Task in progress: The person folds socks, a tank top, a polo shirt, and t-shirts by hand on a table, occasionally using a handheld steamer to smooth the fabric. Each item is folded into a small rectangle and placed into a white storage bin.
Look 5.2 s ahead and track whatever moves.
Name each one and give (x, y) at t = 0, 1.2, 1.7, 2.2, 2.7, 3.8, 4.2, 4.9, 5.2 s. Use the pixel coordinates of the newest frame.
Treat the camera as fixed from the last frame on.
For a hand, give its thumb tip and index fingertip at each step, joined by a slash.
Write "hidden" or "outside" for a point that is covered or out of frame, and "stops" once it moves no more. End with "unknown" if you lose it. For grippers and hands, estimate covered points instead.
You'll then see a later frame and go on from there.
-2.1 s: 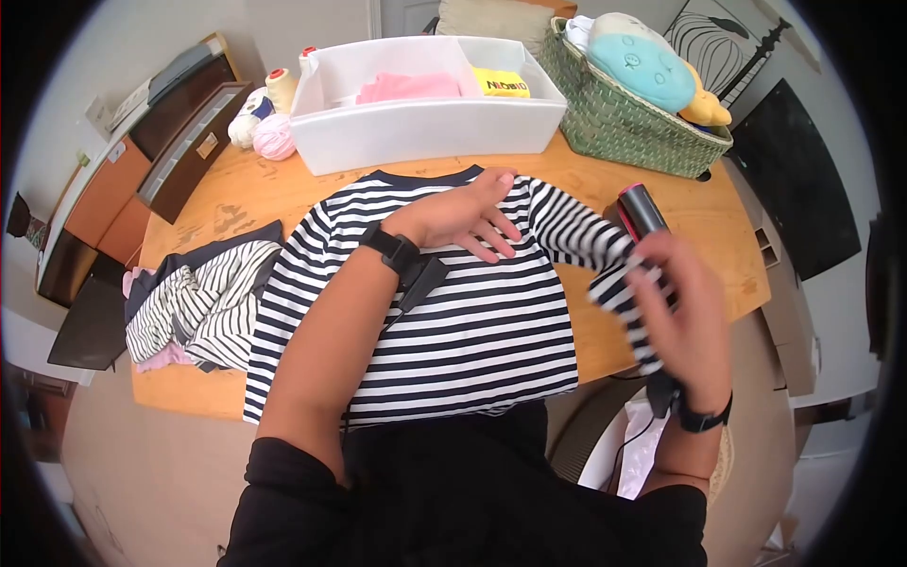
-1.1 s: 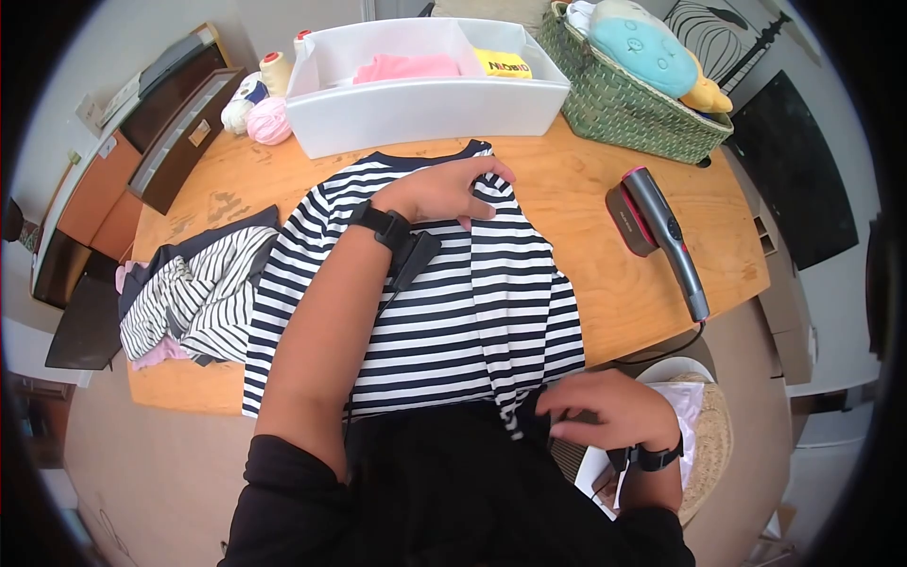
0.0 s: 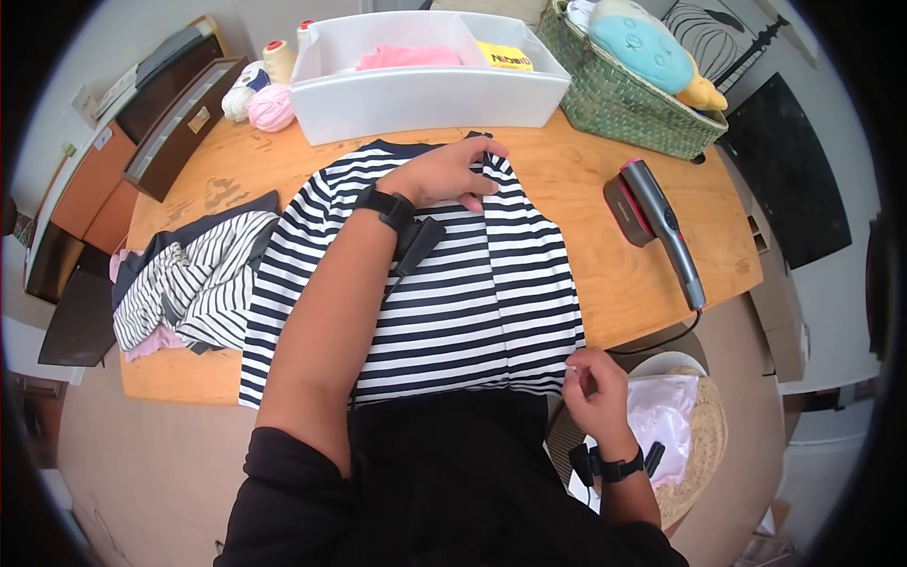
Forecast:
navy and white striped long-sleeve shirt: (442, 283) (405, 288) (407, 279) (417, 288) (419, 286) (444, 286) (448, 292) (444, 254) (442, 248)
left hand: (497, 186)/(505, 156) (257, 339)/(235, 321) (204, 335)/(197, 321) (385, 430)/(398, 395) (407, 444)/(426, 417) (360, 455)/(379, 428) (339, 449)/(363, 426) (318, 283)/(305, 279) (325, 271)/(311, 269)
right hand: (571, 374)/(571, 364) (337, 182)/(325, 162) (340, 175)/(337, 169) (353, 156)/(350, 158) (360, 177)/(357, 166) (556, 412)/(542, 385) (606, 407)/(577, 377) (579, 246)/(578, 234) (557, 231)/(554, 218)

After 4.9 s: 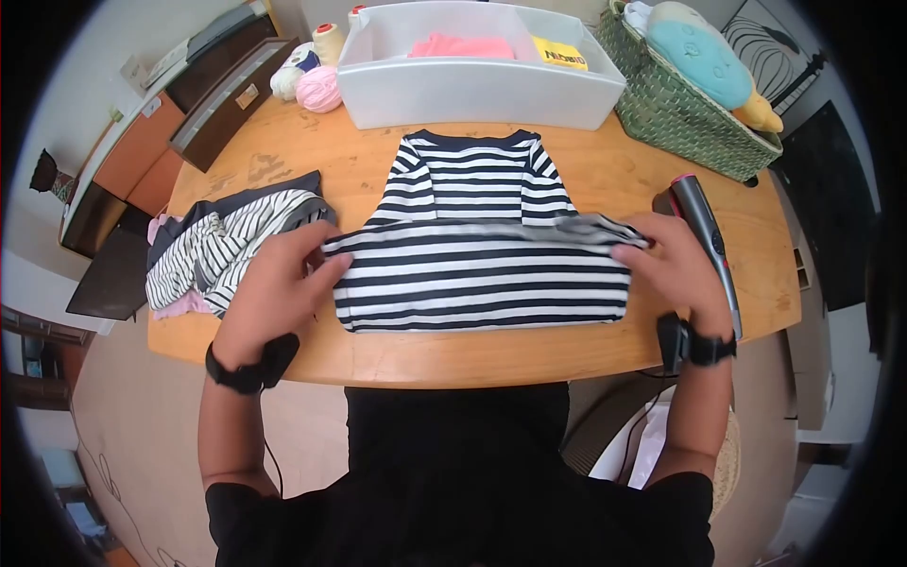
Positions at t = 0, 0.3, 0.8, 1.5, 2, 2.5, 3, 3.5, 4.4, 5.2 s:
navy and white striped long-sleeve shirt: (479, 252) (479, 246) (480, 245) (475, 244) (480, 240) (480, 273) (480, 270) (479, 272) (409, 259) (418, 266)
left hand: (347, 267)/(335, 262) (357, 255)/(343, 251) (355, 250)/(345, 240) (391, 233)/(394, 187) (409, 161)/(408, 132) (380, 300)/(412, 270) (378, 279)/(407, 232) (428, 323)/(452, 273) (365, 270)/(357, 188) (391, 247)/(365, 194)
right hand: (620, 260)/(621, 247) (599, 241)/(598, 226) (597, 233)/(604, 226) (560, 204)/(556, 143) (543, 166)/(543, 141) (597, 287)/(584, 262) (563, 268)/(557, 213) (579, 251)/(588, 231) (433, 329)/(395, 280) (449, 251)/(421, 195)

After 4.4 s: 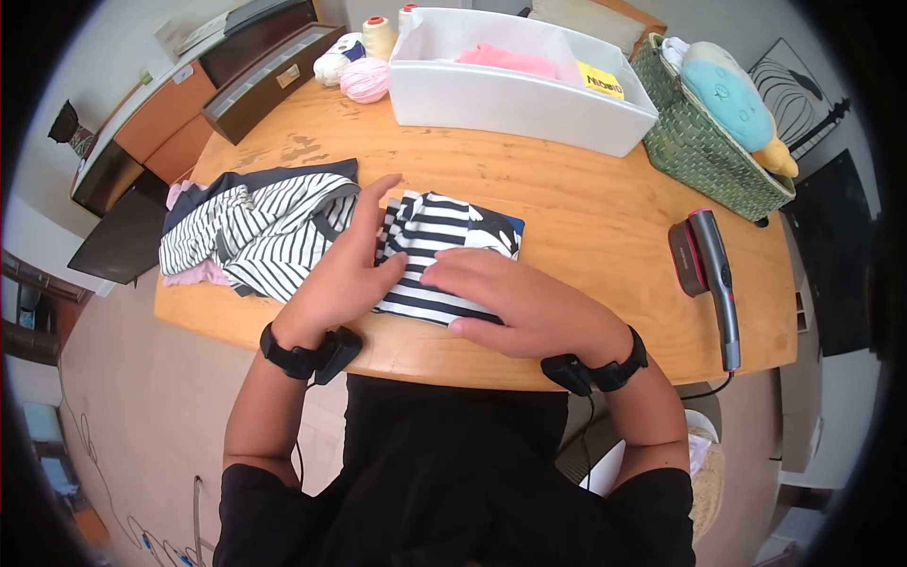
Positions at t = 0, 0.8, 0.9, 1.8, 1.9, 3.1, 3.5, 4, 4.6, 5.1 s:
navy and white striped long-sleeve shirt: (446, 255) (450, 264) (448, 263) (504, 181) (506, 163) (512, 142) (523, 102) outside outside (524, 134)
left hand: (399, 261)/(402, 180) (427, 242)/(405, 188) (429, 245)/(408, 198) (419, 143)/(394, 102) (431, 155)/(427, 135) (428, 135)/(451, 113) (489, 128)/(470, 90) outside outside (504, 94)/(496, 62)
right hand: (462, 325)/(431, 273) (483, 253)/(461, 196) (488, 227)/(469, 182) (529, 173)/(519, 137) (547, 155)/(537, 116) (554, 146)/(556, 118) (575, 132)/(572, 102) (539, 154)/(527, 128) (550, 146)/(547, 112) (568, 148)/(535, 115)

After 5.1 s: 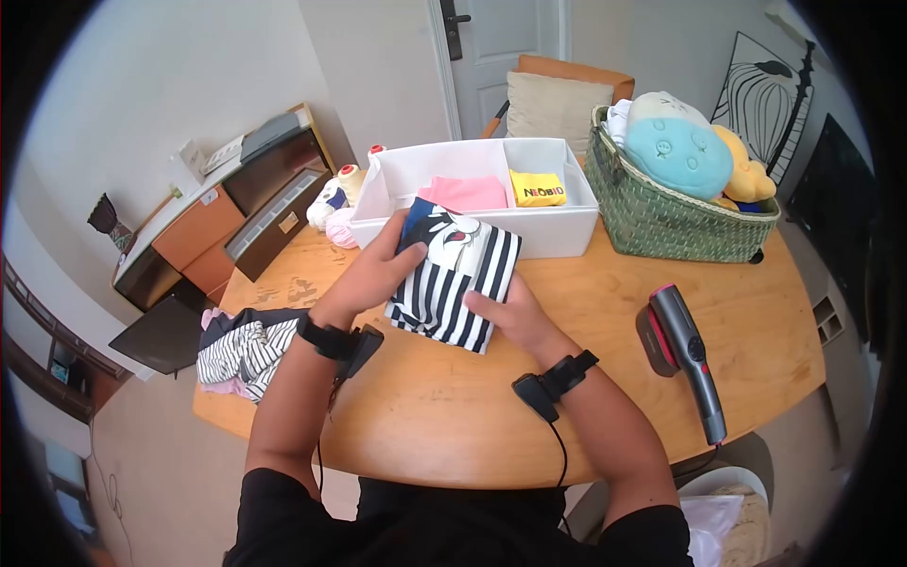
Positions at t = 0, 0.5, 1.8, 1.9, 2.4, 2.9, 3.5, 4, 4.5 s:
navy and white striped long-sleeve shirt: (453, 275) (469, 247) (466, 191) stops
white thin-striped t-shirt with gray collar: (252, 354) (252, 354) (252, 354) (252, 354) (252, 354) (252, 354) (269, 376) (191, 439) (297, 498)
left hand: (426, 248)/(424, 212) (433, 274)/(424, 238) (443, 188)/(436, 173) (455, 180)/(453, 153) (493, 220)/(488, 180) (425, 180)/(429, 131) (294, 347)/(296, 332) (266, 284)/(268, 283) (340, 452)/(361, 400)
right hand: (477, 288)/(465, 253) (469, 273)/(476, 240) (452, 307)/(447, 275) (452, 308)/(447, 277) (449, 309)/(443, 284) (451, 310)/(441, 292) (449, 311)/(441, 298) (312, 413)/(309, 351) (438, 448)/(399, 372)

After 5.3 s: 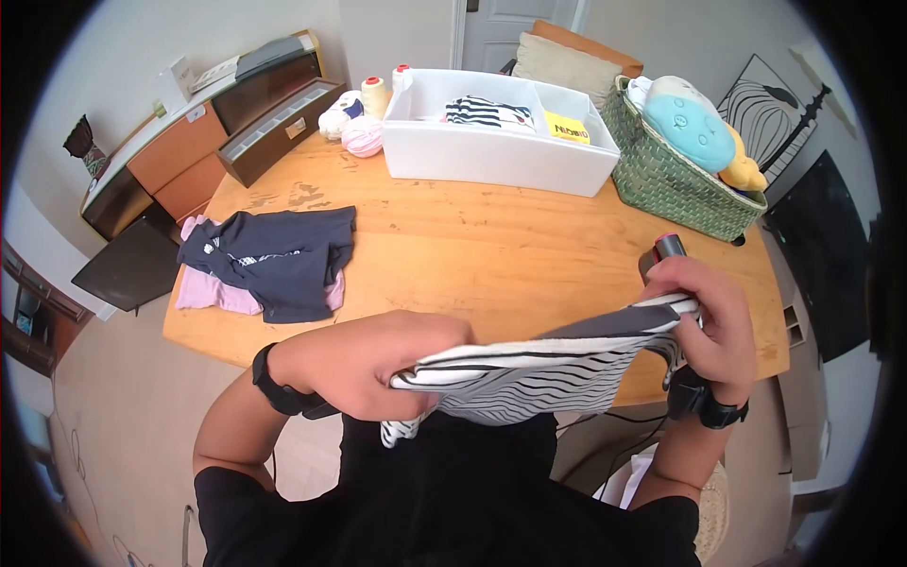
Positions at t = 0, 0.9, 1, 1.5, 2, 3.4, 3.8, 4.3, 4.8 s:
white thin-striped t-shirt with gray collar: (531, 376) (499, 308) (490, 285) (473, 305) (484, 307) (465, 305) stops
left hand: (434, 405)/(450, 378) (315, 238)/(316, 229) (334, 177)/(335, 176) (452, 279)/(464, 248) (542, 197)/(544, 218) (367, 231)/(356, 213) (369, 217)/(359, 204) (418, 253)/(424, 231) (403, 263)/(418, 222)
right hand: (681, 321)/(656, 278) (710, 260)/(702, 255) (658, 194)/(651, 188) (582, 241)/(589, 222) (594, 225)/(596, 229) (547, 289)/(553, 233) (535, 288)/(528, 237) (536, 284)/(534, 235) (542, 273)/(546, 231)

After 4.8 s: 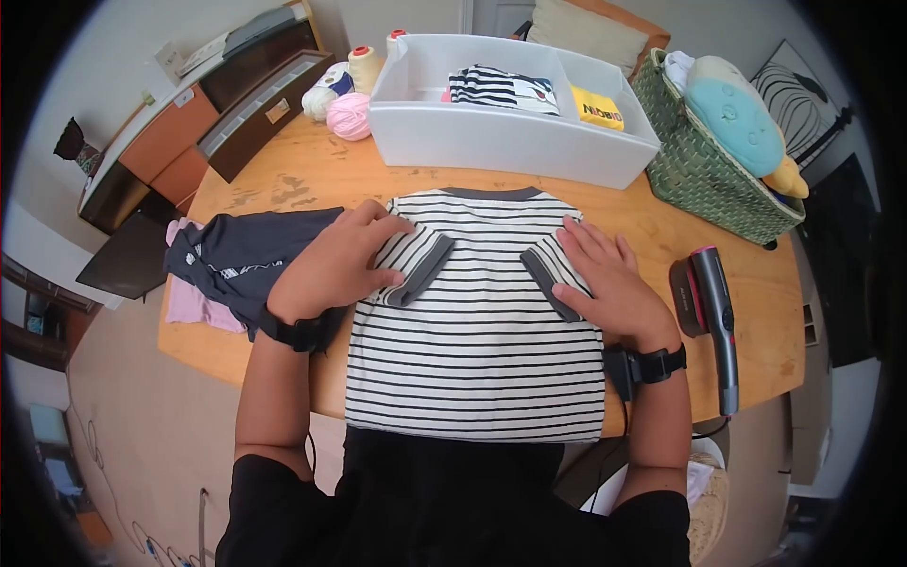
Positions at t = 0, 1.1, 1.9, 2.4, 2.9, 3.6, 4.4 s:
white thin-striped t-shirt with gray collar: (478, 312) (478, 312) (478, 346) (480, 315) (477, 321) (477, 321) (476, 343)
left hand: (397, 279)/(413, 229) (343, 415)/(380, 395) (365, 450)/(376, 444) (354, 333)/(333, 341) (394, 388)/(395, 352) (393, 255)/(395, 217) (374, 379)/(389, 370)
right hand: (561, 290)/(568, 235) (603, 396)/(606, 336) (581, 460)/(573, 450) (597, 343)/(618, 362) (524, 396)/(527, 329) (596, 276)/(596, 227) (595, 403)/(587, 390)

